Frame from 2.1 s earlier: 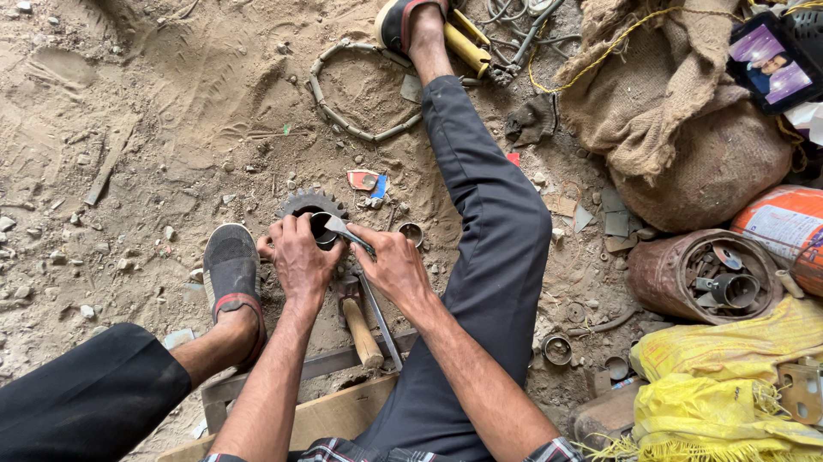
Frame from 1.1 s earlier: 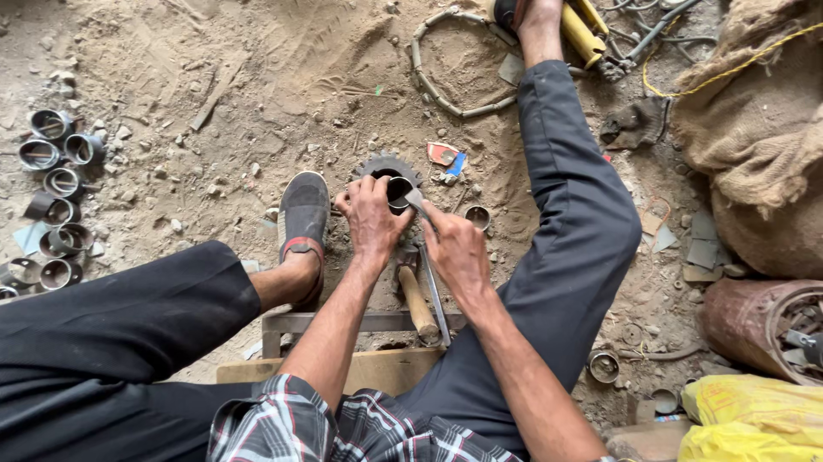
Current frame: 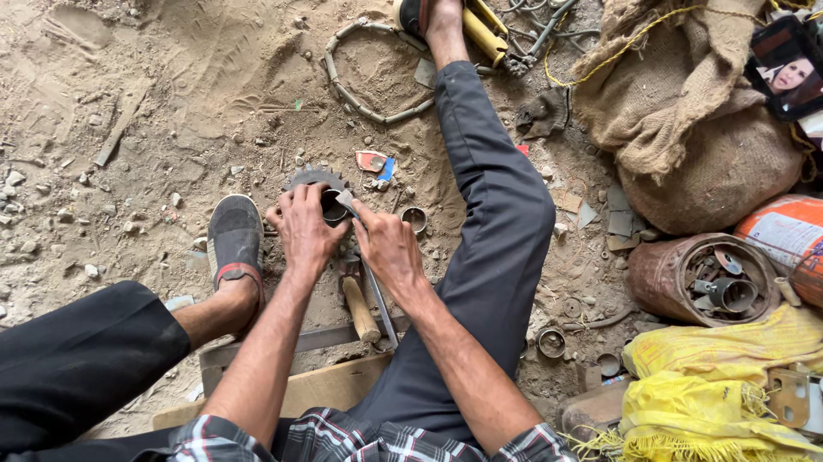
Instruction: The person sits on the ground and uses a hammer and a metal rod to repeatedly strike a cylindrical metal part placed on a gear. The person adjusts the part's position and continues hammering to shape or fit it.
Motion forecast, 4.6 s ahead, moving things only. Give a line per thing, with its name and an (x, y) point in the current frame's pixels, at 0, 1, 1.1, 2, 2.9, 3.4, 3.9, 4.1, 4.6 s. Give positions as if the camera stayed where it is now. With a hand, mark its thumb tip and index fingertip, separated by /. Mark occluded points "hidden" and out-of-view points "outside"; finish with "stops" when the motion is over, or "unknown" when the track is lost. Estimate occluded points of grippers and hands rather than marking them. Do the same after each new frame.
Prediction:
left hand: (347, 225)/(322, 187) (344, 214)/(310, 194) (345, 217)/(314, 195) (339, 223)/(322, 187) (338, 208)/(314, 182) (337, 209)/(315, 181) (333, 220)/(328, 187) (338, 223)/(330, 187) (335, 229)/(335, 189)

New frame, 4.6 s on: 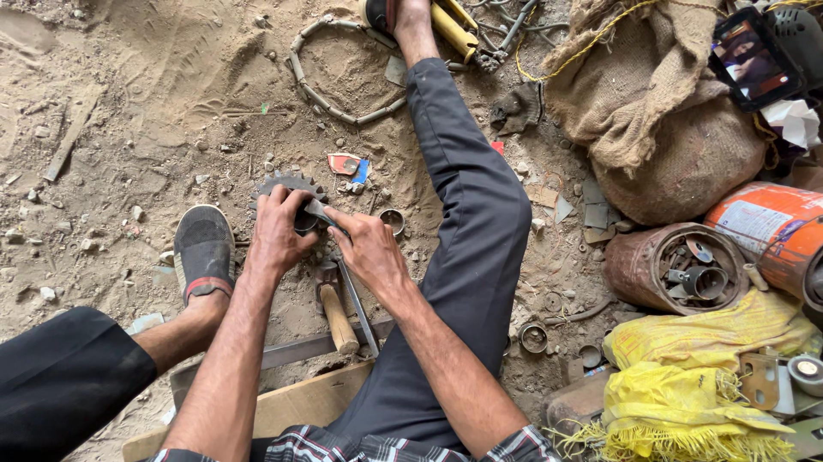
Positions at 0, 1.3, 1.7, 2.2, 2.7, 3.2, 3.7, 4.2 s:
short metal cylinder sleeve: (306, 216) (300, 217) (300, 217) (298, 216) (285, 188) (295, 188) stops
flat steel chisel: (328, 219) (332, 224) (329, 221) (317, 220) (364, 189) (354, 196) stops
left hand: (310, 236)/(308, 195) (315, 225)/(288, 203) (315, 226)/(290, 205) (317, 225)/(287, 200) (260, 182)/(273, 173) (283, 194)/(285, 177) (300, 189)/(298, 179) (297, 191)/(300, 180)
right hand: (330, 230)/(325, 205) (338, 236)/(330, 213) (335, 230)/(325, 206) (326, 231)/(319, 210) (368, 198)/(365, 178) (355, 202)/(351, 183) stops

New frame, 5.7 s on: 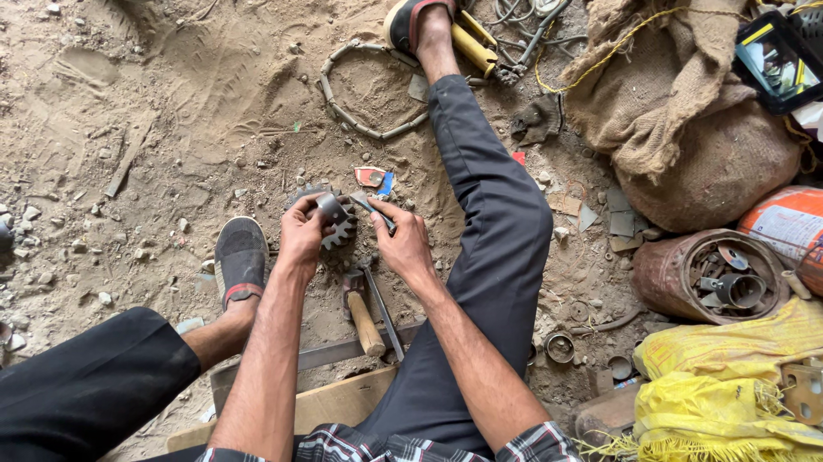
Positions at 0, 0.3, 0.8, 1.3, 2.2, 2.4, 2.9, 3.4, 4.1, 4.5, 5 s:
flat steel chisel: (375, 212) (373, 214) (370, 219) (374, 226) (355, 233) (357, 230) (352, 233) (353, 230) (358, 228) stops
left hand: (323, 208)/(328, 196) (320, 222)/(321, 208) (320, 221)/(325, 207) (326, 221)/(328, 210) (343, 239)/(322, 203) (343, 238)/(324, 211) (342, 240)/(321, 210) (346, 234)/(325, 212) (343, 238)/(322, 205) (340, 239)/(326, 209) (348, 237)/(328, 208)
right hand: (374, 217)/(372, 201) (372, 217)/(369, 201) (369, 225)/(364, 209) (375, 234)/(369, 215) (364, 248)/(348, 222) (366, 244)/(352, 223) (362, 248)/(346, 224) (363, 245)/(351, 222) stops

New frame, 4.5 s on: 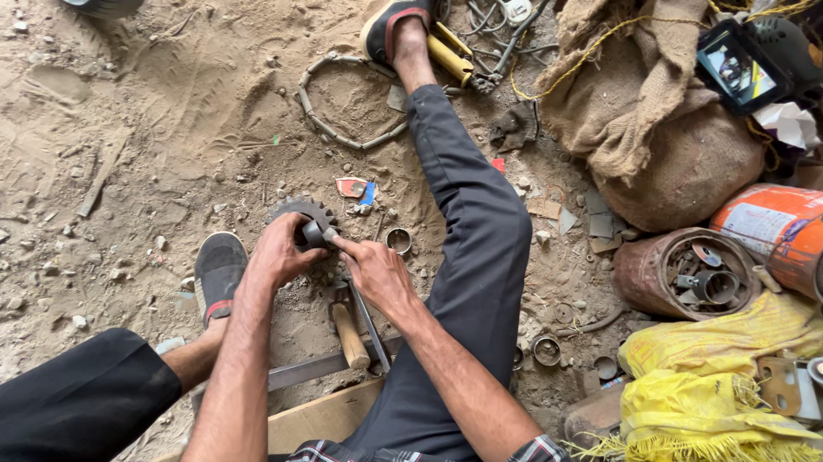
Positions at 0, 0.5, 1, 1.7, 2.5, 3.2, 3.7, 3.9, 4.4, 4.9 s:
flat steel chisel: (338, 243) (338, 244) (346, 242) (344, 241) (342, 247) (342, 251) (345, 250) (346, 253) (339, 249) (361, 252)
left hand: (320, 254)/(304, 223) (328, 251)/(306, 222) (333, 251)/(311, 219) (335, 249)/(313, 221) (327, 257)/(310, 223) (325, 259)/(316, 228) (331, 263)/(322, 227) (332, 264)/(324, 226) (332, 260)/(320, 225) (327, 272)/(316, 231)
right hand: (345, 257)/(331, 234) (343, 254)/(333, 235) (357, 257)/(341, 236) (354, 258)/(340, 237) (353, 264)/(342, 241) (352, 268)/(340, 245) (352, 272)/(345, 247) (352, 271)/(343, 243) (360, 271)/(343, 246) (364, 264)/(359, 239)

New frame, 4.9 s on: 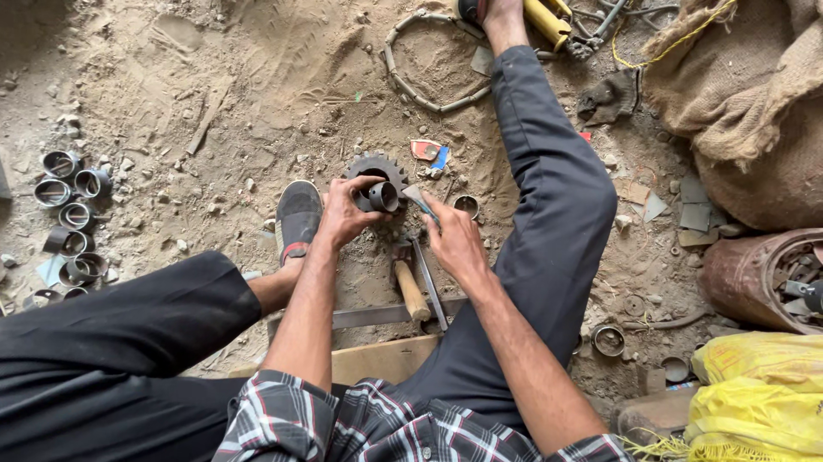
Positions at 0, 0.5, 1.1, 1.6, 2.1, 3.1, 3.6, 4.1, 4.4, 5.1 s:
short metal cylinder sleeve: (381, 196) (383, 191) (381, 190) (389, 198) (388, 195) (383, 190) (382, 190) (383, 187) (379, 190) (384, 179)
flat steel chisel: (424, 207) (409, 205) (405, 200) (408, 198) (408, 204) (409, 200) (408, 201) (409, 197) (410, 202) (413, 194)
left hand: (388, 223)/(382, 183) (393, 215)/(381, 176) (390, 209)/(381, 173) (391, 215)/(385, 173) (387, 214)/(386, 174) (400, 212)/(379, 178) (392, 209)/(379, 175) (395, 206)/(375, 172) (392, 209)/(380, 180) (393, 190)/(385, 174)
right hand: (425, 218)/(423, 193) (413, 218)/(410, 198) (417, 215)/(409, 188) (409, 208)/(407, 183) (414, 215)/(412, 204) (418, 218)/(412, 191) (417, 217)/(411, 191) (417, 213)/(413, 187) stops

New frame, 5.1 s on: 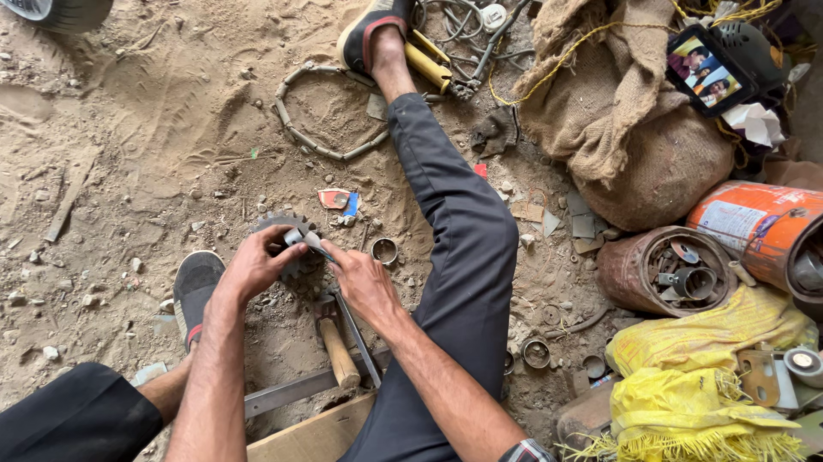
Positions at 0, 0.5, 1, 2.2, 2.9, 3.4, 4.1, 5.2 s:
short metal cylinder sleeve: (292, 239) (298, 244) (282, 183) (267, 180) (311, 200) (311, 208) (286, 203) (165, 191)
flat steel chisel: (324, 252) (330, 258) (345, 241) (307, 251) (398, 237) (377, 237) stops
wooden-handled hammer: (336, 345) (336, 345) (336, 345) (336, 345) (336, 345) (336, 345) (336, 345) (304, 289)
left hand: (303, 249)/(293, 232) (311, 265)/(295, 233) (302, 202)/(272, 160) (248, 167)/(263, 152) (281, 190)/(310, 192) (295, 202)/(301, 192) (276, 210)/(279, 192) (199, 174)/(155, 189)
right hand: (332, 267)/(323, 242) (337, 270)/(330, 251) (341, 246)/(339, 231) (325, 275)/(307, 245) (392, 253)/(398, 229) (369, 267)/(378, 231) (331, 276)/(344, 290) (325, 316)/(305, 253)

